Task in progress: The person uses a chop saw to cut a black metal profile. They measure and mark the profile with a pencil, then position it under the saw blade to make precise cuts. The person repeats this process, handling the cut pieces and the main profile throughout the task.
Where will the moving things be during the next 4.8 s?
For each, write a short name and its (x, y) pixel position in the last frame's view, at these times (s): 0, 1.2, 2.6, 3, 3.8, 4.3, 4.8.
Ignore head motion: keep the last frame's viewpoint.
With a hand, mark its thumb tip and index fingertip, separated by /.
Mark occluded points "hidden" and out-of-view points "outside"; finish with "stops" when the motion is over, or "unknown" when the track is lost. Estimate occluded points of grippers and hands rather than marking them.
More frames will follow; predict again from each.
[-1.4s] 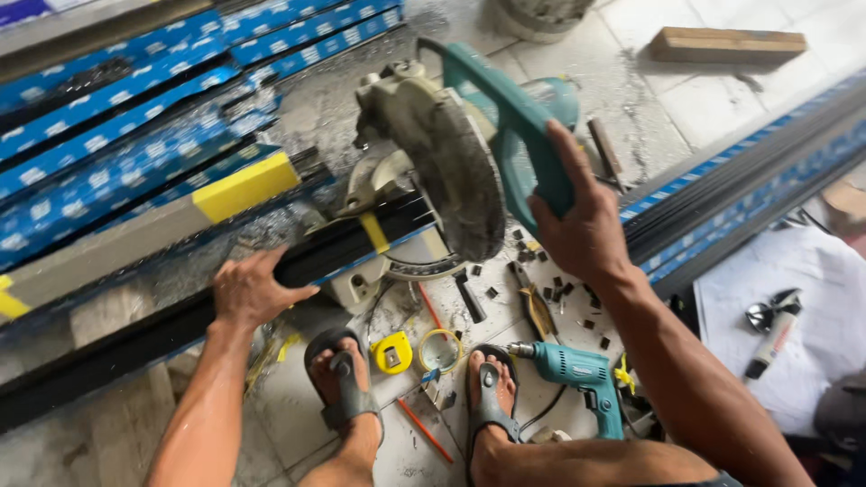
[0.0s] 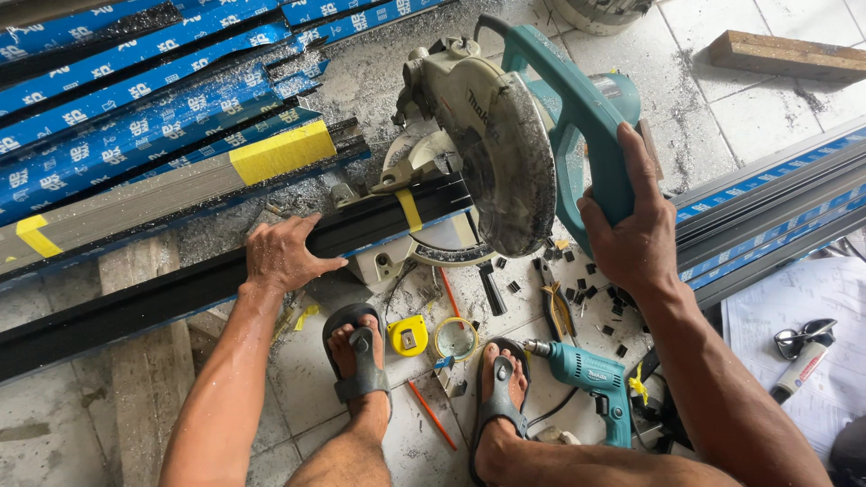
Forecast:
left hand: (345, 260)/(317, 218) (348, 260)/(317, 217) (352, 261)/(323, 216) (353, 260)/(324, 217) (358, 259)/(328, 216) stops

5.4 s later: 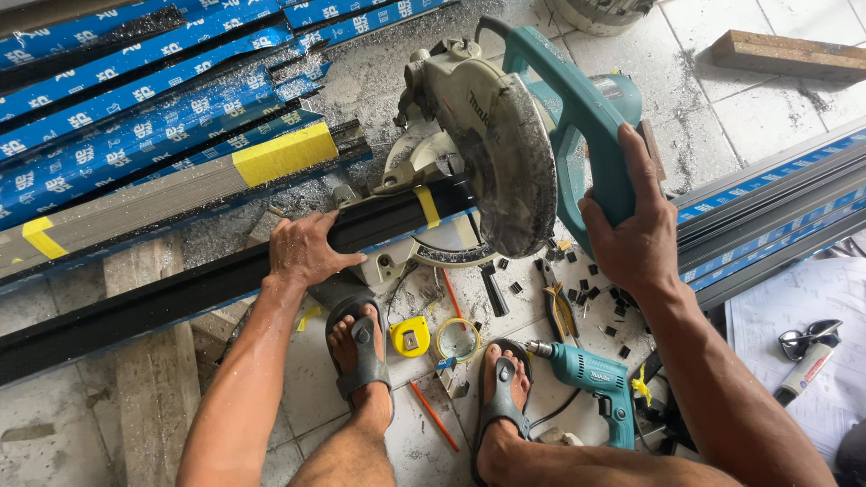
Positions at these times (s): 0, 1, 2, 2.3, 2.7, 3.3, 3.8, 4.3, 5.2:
black metal profile bundle with yellow tape: (248, 275) (250, 274) (247, 273) (239, 276) (229, 279) (236, 280) stops
left hand: (365, 254)/(335, 214) (369, 254)/(335, 214) (365, 255)/(334, 214) (355, 259)/(324, 216) (341, 265)/(310, 223) (345, 265)/(320, 217) (348, 261)/(337, 212) (356, 257)/(335, 214) (349, 265)/(337, 214)
right hand: (588, 205)/(627, 127) (587, 203)/(625, 123) (590, 205)/(627, 129) (591, 205)/(628, 130) (590, 206)/(628, 129) (596, 183)/(631, 99) (590, 194)/(629, 120) (591, 201)/(625, 124) (599, 188)/(637, 94)

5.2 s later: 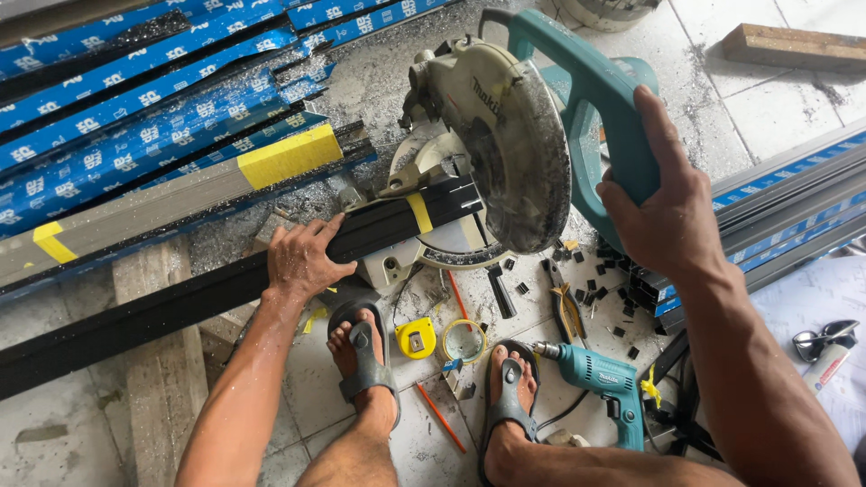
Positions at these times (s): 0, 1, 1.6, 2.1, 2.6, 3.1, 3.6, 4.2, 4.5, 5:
black metal profile bundle with yellow tape: (242, 284) (253, 294) (257, 293) (258, 296) (258, 295) (259, 293) (248, 297) stops
teal and grey chop saw: (517, 135) (547, 173) stops
left hand: (355, 265)/(343, 214) (384, 272)/(361, 228) (388, 268)/(359, 228) (390, 270)/(361, 228) (391, 269)/(360, 227) (389, 269)/(360, 227) (376, 278)/(348, 233) stops
right hand: (609, 190)/(649, 94) (635, 234)/(680, 153) (631, 234)/(679, 158) (631, 237)/(680, 160) (631, 240)/(678, 167) stops

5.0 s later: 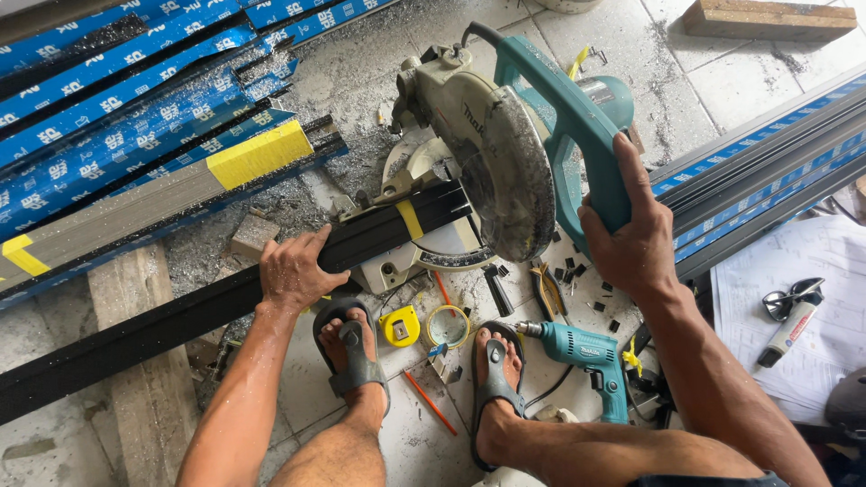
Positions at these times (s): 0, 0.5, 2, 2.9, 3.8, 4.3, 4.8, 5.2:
black metal profile bundle with yellow tape: (231, 299) (235, 298) (238, 297) (239, 297) (244, 293) (246, 292) stops
left hand: (355, 271)/(327, 230) (358, 269)/(336, 231) (375, 264)/(336, 231) (375, 260)/(337, 229) (378, 260)/(338, 208) (376, 260)/(342, 193) (380, 257)/(347, 192) (384, 255)/(351, 189)

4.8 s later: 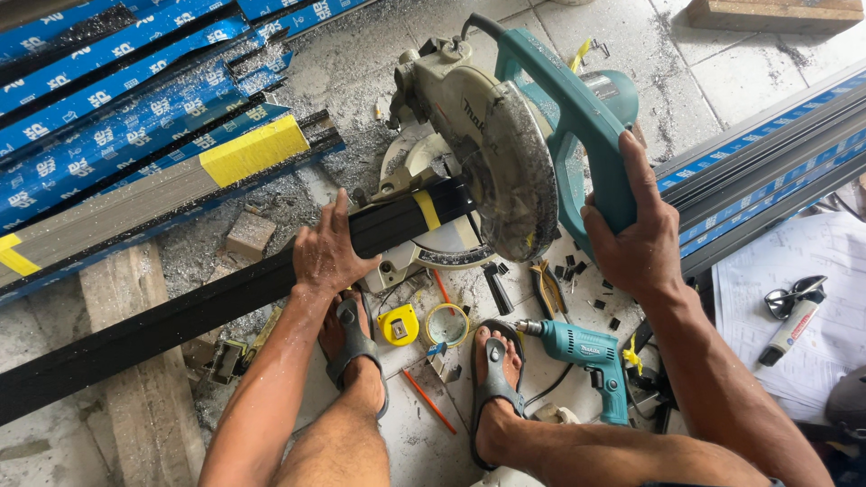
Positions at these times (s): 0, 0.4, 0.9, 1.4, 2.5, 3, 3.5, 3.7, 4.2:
black metal profile bundle with yellow tape: (244, 292) (247, 291) (251, 288) (247, 292) (196, 339) (218, 328) (203, 350) (211, 337) (212, 321)
teal and grey chop saw: (505, 149) (505, 150) (505, 151) (504, 151) (508, 129) stops
left hand: (378, 256)/(344, 189) (382, 254)/(348, 186) (388, 253)/(350, 185) (381, 258)/(346, 188) (314, 311)/(289, 266) (352, 300)/(330, 237) (397, 295)/(377, 236) (401, 278)/(388, 238) (413, 276)/(391, 217)
right hand: (592, 213)/(628, 136) (591, 214)/(628, 138) (591, 214)/(628, 137) (592, 213)/(628, 136) (612, 110)/(634, 91) unknown

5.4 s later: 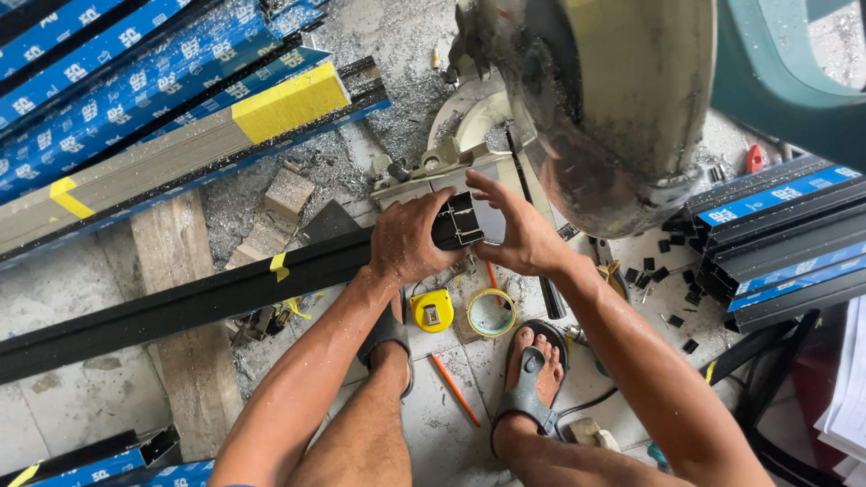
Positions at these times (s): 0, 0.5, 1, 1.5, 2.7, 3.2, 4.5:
black metal profile bundle with yellow tape: (244, 289) (264, 279) (264, 277) (230, 294) (237, 302) (227, 302) (253, 274)
teal and grey chop saw: (602, 101) (602, 101) (602, 101) (602, 101) (602, 101) (602, 101) (612, 57)
left hand: (472, 251)/(451, 183) (475, 248)/(459, 184) (472, 249)/(459, 184) (466, 249)/(451, 189) (470, 254)/(456, 197) (474, 254)/(453, 194) (415, 243)/(375, 176)
right hand: (480, 248)/(468, 175) (491, 282)/(522, 220) (497, 279)/(520, 216) (491, 281)/(511, 220) (488, 250)/(477, 178) (482, 249)/(460, 186) outside

